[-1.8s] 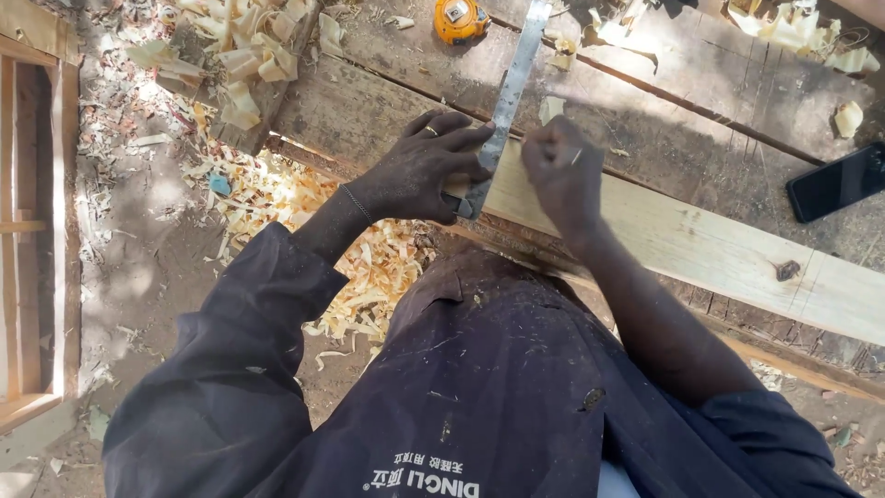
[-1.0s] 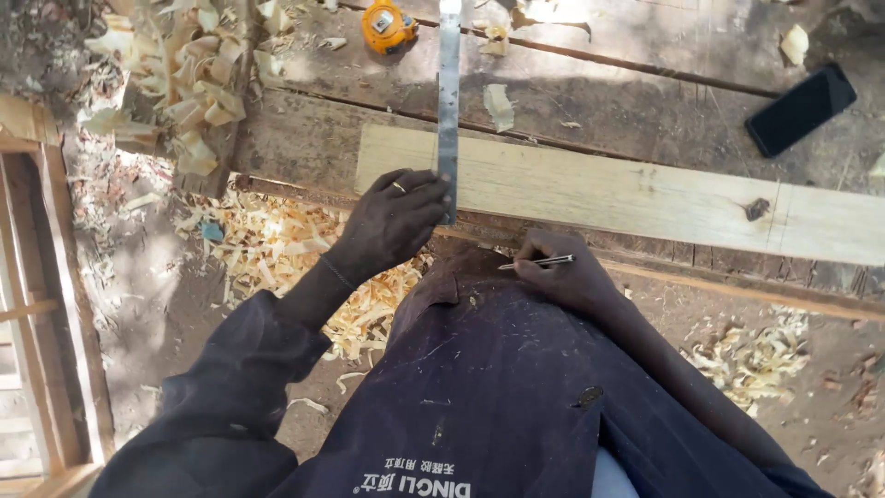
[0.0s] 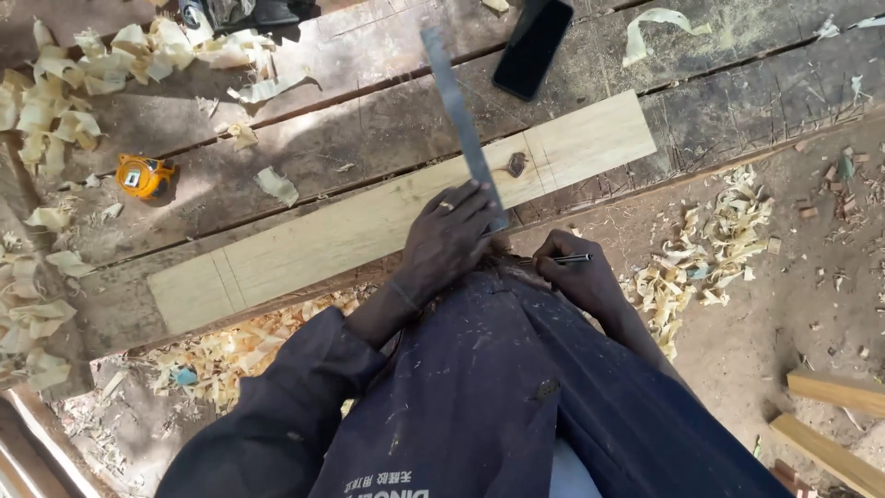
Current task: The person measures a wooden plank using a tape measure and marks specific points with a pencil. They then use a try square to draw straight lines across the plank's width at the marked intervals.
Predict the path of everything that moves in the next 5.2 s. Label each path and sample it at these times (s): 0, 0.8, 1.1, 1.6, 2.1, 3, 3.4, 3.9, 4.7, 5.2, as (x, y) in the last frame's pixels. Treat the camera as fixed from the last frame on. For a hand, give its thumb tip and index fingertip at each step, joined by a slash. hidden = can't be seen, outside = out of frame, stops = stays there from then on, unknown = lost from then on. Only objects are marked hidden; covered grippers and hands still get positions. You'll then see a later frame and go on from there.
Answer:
metal try square: (466, 136) (438, 143) (449, 140) (431, 148) (429, 147) (423, 153) (425, 148) (425, 149) (431, 145) (431, 143)
pencil: (561, 259) (561, 241) (559, 241) (563, 246) (552, 246) (546, 250) (537, 247) (536, 249) (536, 245) (555, 237)
left hand: (493, 235)/(497, 207) (455, 249)/(469, 219) (467, 244)/(476, 210) (451, 254)/(456, 219) stops
right hand: (539, 261)/(538, 261) (540, 247)/(541, 247) (536, 245)/(538, 244) (542, 249)/(539, 248) (528, 251)/(528, 250) (522, 257)/(527, 260) (517, 255)/(522, 263) (513, 254)/(518, 261) (512, 251)/(516, 250) (533, 235)/(523, 234)

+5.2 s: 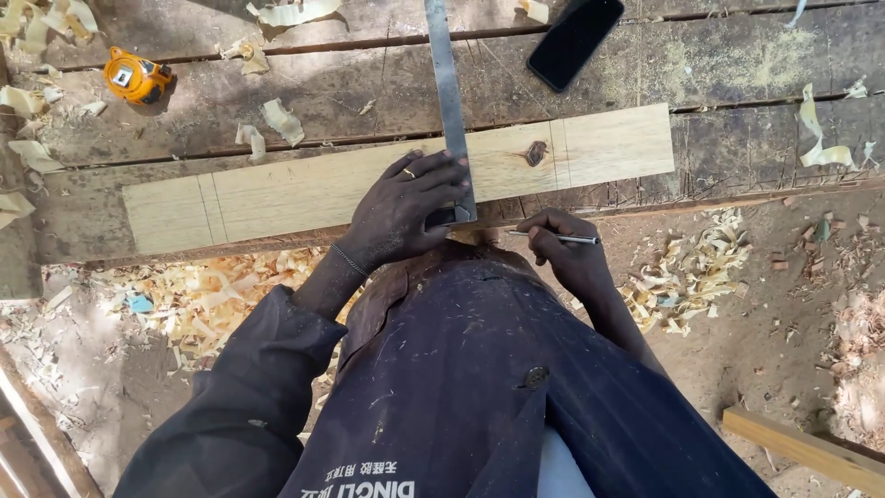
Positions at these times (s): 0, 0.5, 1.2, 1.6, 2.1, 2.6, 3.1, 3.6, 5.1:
metal try square: (451, 113) (451, 114) (447, 118) (442, 116) (440, 115) (438, 115) (437, 115) (245, 150) (183, 151)
pencil: (555, 237) (635, 156) (606, 144) (598, 126) (594, 131) (593, 131) (594, 132) (593, 135) (238, 171)
left hand: (447, 227)/(466, 195) (449, 230)/(465, 195) (444, 227)/(461, 194) (451, 225)/(462, 194) (446, 224)/(460, 193) (449, 226)/(459, 196) (445, 227)/(457, 197) (262, 255)/(274, 230) (194, 265)/(209, 232)
right hand: (533, 230)/(523, 227) (606, 155)/(595, 159) (576, 139)/(568, 147) (567, 134)/(565, 144) (566, 134)/(564, 154) (567, 131)/(565, 150) (567, 133)/(566, 150) (578, 136)/(576, 141) (216, 174)/(214, 165)

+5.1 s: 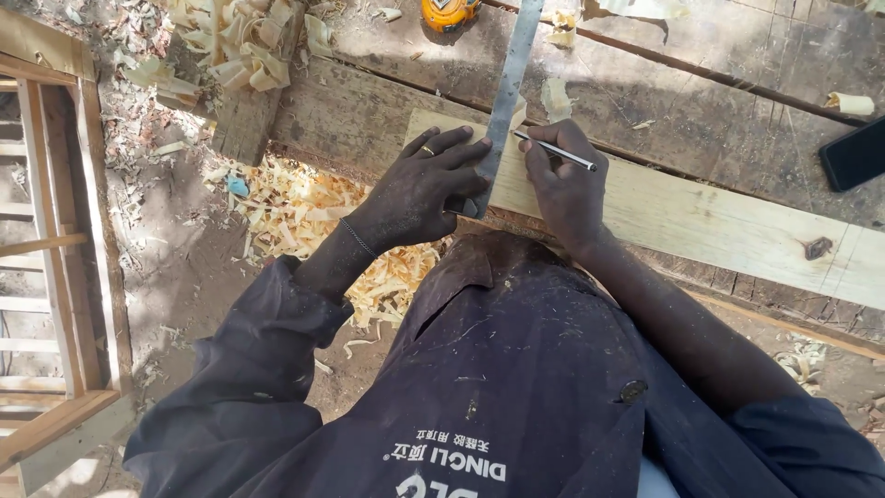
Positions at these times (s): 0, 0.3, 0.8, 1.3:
metal try square: (506, 107) (501, 110) (501, 106) (444, 104)
pencil: (555, 149) (533, 165) (576, 187) (657, 178)
left hand: (447, 213)/(484, 191) (448, 208)/(482, 191) (453, 205)/(481, 189) (424, 189)/(406, 179)
right hand: (533, 143)/(532, 133) (515, 152)/(515, 141) (541, 195)/(535, 194) (629, 174)/(612, 168)

